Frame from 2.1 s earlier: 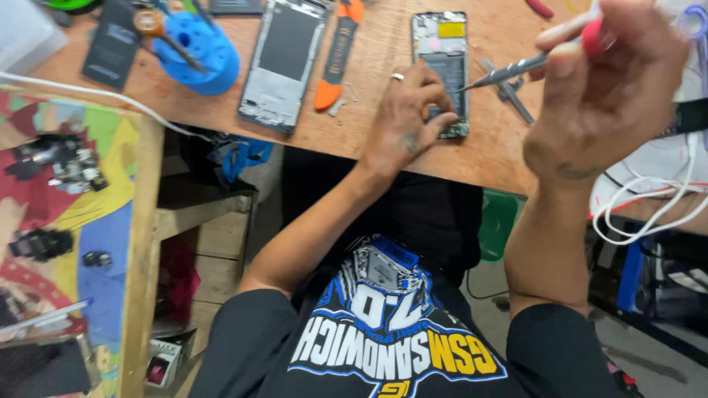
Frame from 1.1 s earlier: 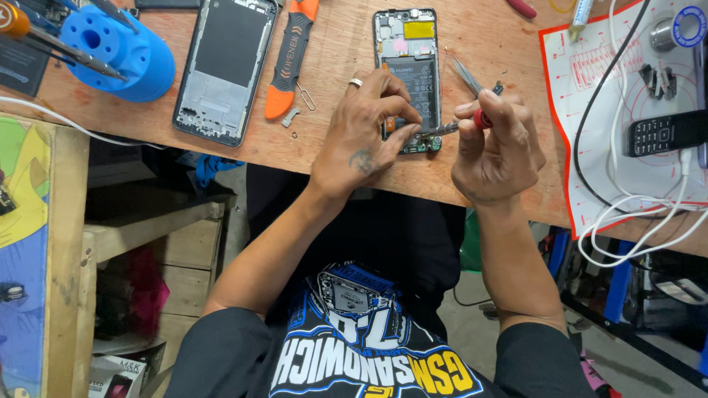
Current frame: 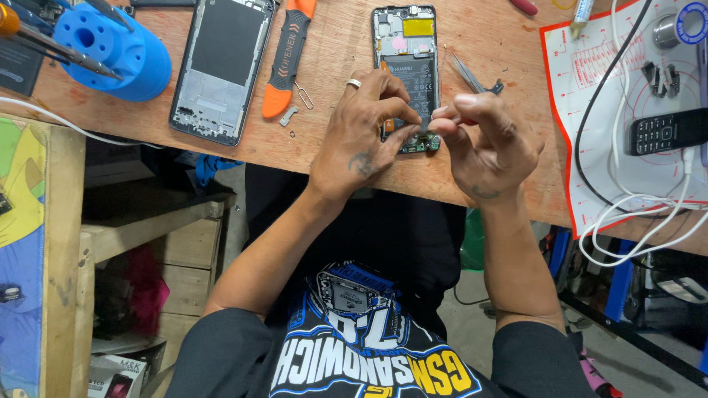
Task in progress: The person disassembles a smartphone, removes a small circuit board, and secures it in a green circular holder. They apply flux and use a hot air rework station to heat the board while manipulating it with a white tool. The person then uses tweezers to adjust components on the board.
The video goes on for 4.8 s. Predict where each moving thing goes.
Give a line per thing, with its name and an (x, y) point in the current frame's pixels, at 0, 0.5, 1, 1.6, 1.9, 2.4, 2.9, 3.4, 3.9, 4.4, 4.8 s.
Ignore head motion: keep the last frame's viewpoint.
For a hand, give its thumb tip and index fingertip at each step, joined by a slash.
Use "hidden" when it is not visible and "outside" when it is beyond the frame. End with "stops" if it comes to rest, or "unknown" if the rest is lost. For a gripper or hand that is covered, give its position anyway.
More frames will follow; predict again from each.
red-capped precision screwdriver: (451, 123) (458, 118) (459, 113) (458, 118) (457, 120) (460, 120) (458, 111) (465, 111) (465, 108) (473, 92) (486, 95)
left hand: (418, 134)/(413, 126) (399, 126)/(409, 124) (401, 133)/(408, 125) (400, 136)/(405, 129) (405, 137)/(409, 128) (402, 137)/(408, 130) (401, 136)/(408, 128) (402, 138)/(408, 128) (409, 141)/(408, 131) stops
right hand: (433, 125)/(456, 100) (442, 127)/(471, 94) (447, 125)/(482, 89) (433, 125)/(482, 84) (436, 132)/(482, 92) (441, 131)/(486, 91) (446, 126)/(491, 85) (449, 117)/(504, 81) (451, 111)/(504, 73) (465, 89)/(522, 39) (476, 94)/(540, 59)

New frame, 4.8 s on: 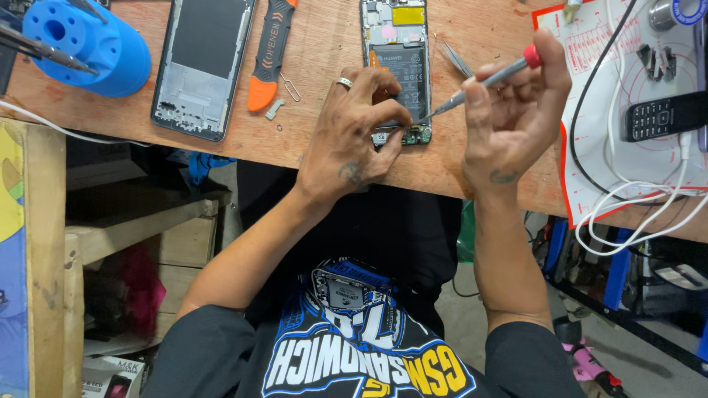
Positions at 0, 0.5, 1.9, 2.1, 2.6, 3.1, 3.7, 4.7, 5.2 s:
red-capped precision screwdriver: (479, 86) (461, 103) (467, 95) (469, 96) (477, 99) (518, 89) (561, 79) stops
opened smartphone with exposed battery: (397, 70) (397, 70) (397, 70) (397, 70) (397, 70) (397, 70) (401, 57) (393, 55) (392, 61)
left hand: (402, 135)/(401, 127) (401, 137)/(401, 127) (401, 126)/(399, 121) (399, 128)/(399, 121) (401, 131)/(400, 122) (418, 122)/(410, 116) (461, 97)/(460, 94) (457, 94)/(455, 88) (408, 2)/outside
right hand: (469, 85)/(534, 48) (445, 106)/(505, 62) (453, 95)/(513, 62) (455, 94)/(515, 62) (465, 100)/(532, 66) (512, 87)/(602, 58) (559, 76)/(661, 61) (573, 74)/(658, 49) (568, 71)/(648, 48)

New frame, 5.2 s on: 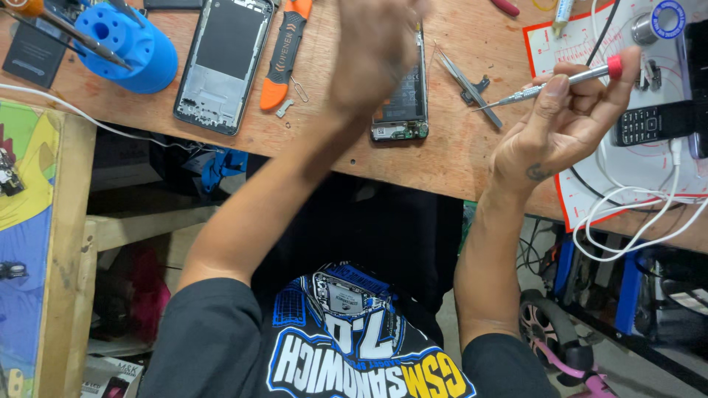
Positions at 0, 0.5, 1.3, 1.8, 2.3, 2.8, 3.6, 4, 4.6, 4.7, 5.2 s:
red-capped precision screwdriver: (551, 87) (517, 86) (487, 85) (471, 83) (561, 117) (484, 103) (470, 111) (509, 94) (502, 109) (513, 104) (449, 131)
small green circuit board: (414, 130) (414, 130) (408, 129) (383, 129) (416, 92) (433, 99) (417, 93) (414, 91) (410, 95) (411, 98) (414, 108)
metal tweezers: (471, 92) (471, 92) (471, 92) (471, 92) (471, 92) (471, 92) (452, 63) (444, 65) stops
left hand: (409, 18)/(423, 14) (365, 17)/(366, 9) (399, 142)/(391, 130) (394, 136)/(390, 131) (404, 94)/(404, 90) (423, 101)/(426, 97) (416, 99)/(412, 99) (407, 95)/(411, 84) (401, 101)/(410, 86) (401, 103)/(409, 88) (405, 106)/(414, 94)
right hand: (557, 81)/(630, 59) (517, 76)/(585, 49) (479, 86)/(516, 59) (461, 90)/(470, 68) (544, 86)/(539, 89) (462, 88)/(465, 97) (448, 96)/(457, 105) (488, 80)/(488, 104) (493, 102)/(504, 107) (493, 95)/(503, 100) (421, 124)/(431, 101)

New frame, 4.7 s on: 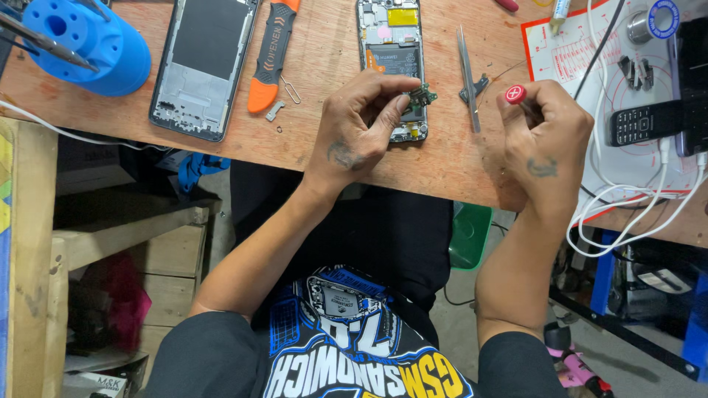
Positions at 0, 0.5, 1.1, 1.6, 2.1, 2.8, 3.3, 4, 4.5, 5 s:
red-capped precision screwdriver: (520, 99) (458, 131) (476, 129) (478, 133) (472, 136) (469, 139) (469, 132) (460, 121) (509, 130) (565, 158)
opened smartphone with exposed battery: (393, 69) (393, 69) (393, 69) (393, 69) (393, 69) (393, 69) (393, 69) (394, 63) (397, 30) (507, 36)
small green circuit board: (421, 97) (424, 108) (435, 113) (436, 115) (432, 118) (433, 119) (437, 108) (444, 95) (491, 86) (560, 99)
left hand: (407, 101)/(416, 84) (411, 105)/(421, 91) (419, 109)/(417, 115) (416, 122)/(418, 120) (414, 120)/(409, 126) (421, 124)/(418, 112) (408, 95)/(402, 100) (391, 118)/(397, 120) (369, 78)/(390, 73) (481, 80)/(506, 60)
right hand: (500, 91)/(510, 96) (427, 122)/(439, 99) (453, 110)/(460, 106) (449, 112)/(459, 103) (441, 117)/(451, 105) (442, 121)/(453, 116) (447, 113)/(459, 102) (444, 105)/(462, 95) (484, 97)/(509, 96) (552, 110)/(570, 111)

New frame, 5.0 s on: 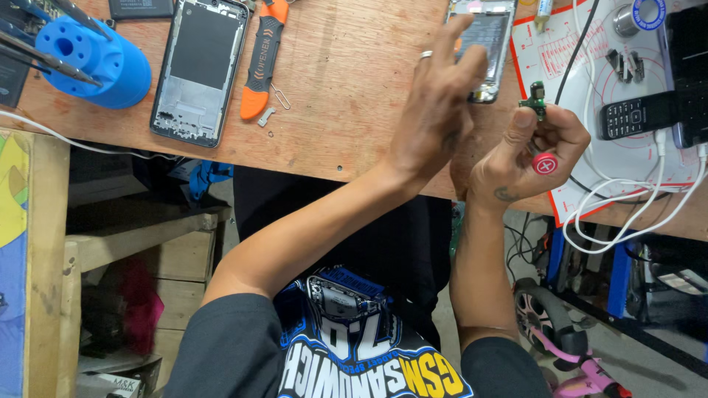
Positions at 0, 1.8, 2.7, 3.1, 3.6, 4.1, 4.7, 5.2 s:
red-capped precision screwdriver: (542, 159) (502, 147) (421, 60) (415, 63) (409, 62) (423, 71) (431, 79) (418, 86)
opened smartphone with exposed battery: (478, 42) (500, 48) stops
small green circuit board: (534, 102) (486, 97) (397, 44) (397, 48) (392, 48) (393, 64) (395, 79) (387, 86)
right hand: (525, 113)/(546, 113) (476, 106)/(501, 104) (411, 55)/(417, 44) (404, 54)/(412, 47) (405, 57)/(409, 45) (403, 69)/(410, 59) (407, 76)/(414, 67) (398, 86)/(408, 77)

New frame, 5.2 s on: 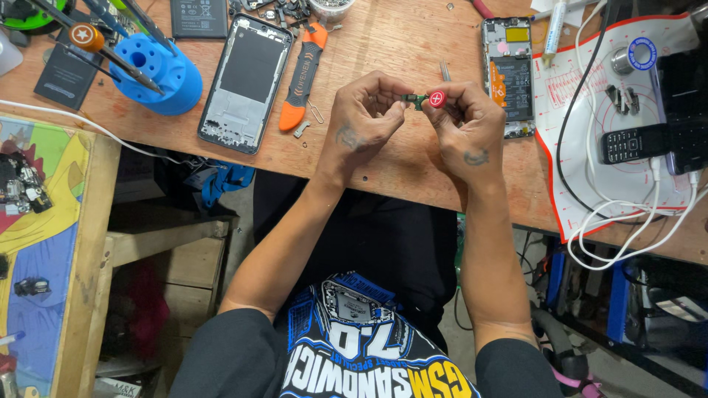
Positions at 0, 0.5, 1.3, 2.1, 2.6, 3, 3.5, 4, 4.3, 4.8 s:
red-capped precision screwdriver: (441, 102) (440, 102) (442, 101) (432, 99) (434, 101) (427, 96) (427, 89) (425, 83) (446, 86) (446, 86)
small green circuit board: (415, 101) (415, 101) (420, 100) (402, 97) (398, 103) (393, 109) (386, 108) (389, 114) (386, 107) (386, 106)
metal tweezers: (446, 73) (446, 73) (446, 73) (446, 73) (446, 73) (446, 73) (476, 54) (464, 70) stops
left hand: (405, 103)/(411, 92) (409, 104)/(408, 98) (392, 90)/(390, 90) (390, 99)/(392, 93) (386, 103)/(389, 96) (385, 94)/(389, 88) (371, 82)/(372, 70) (382, 99)/(390, 93) (356, 103)/(367, 110) (374, 107)/(377, 92)
right hand: (424, 101)/(432, 94) (424, 102)/(430, 95) (429, 104)/(435, 99) (417, 100)/(426, 96) (419, 103)/(425, 98) (418, 98)/(421, 85) (412, 89)/(420, 76) (397, 103)/(399, 93) (456, 162)/(462, 159) (522, 269)/(515, 259)

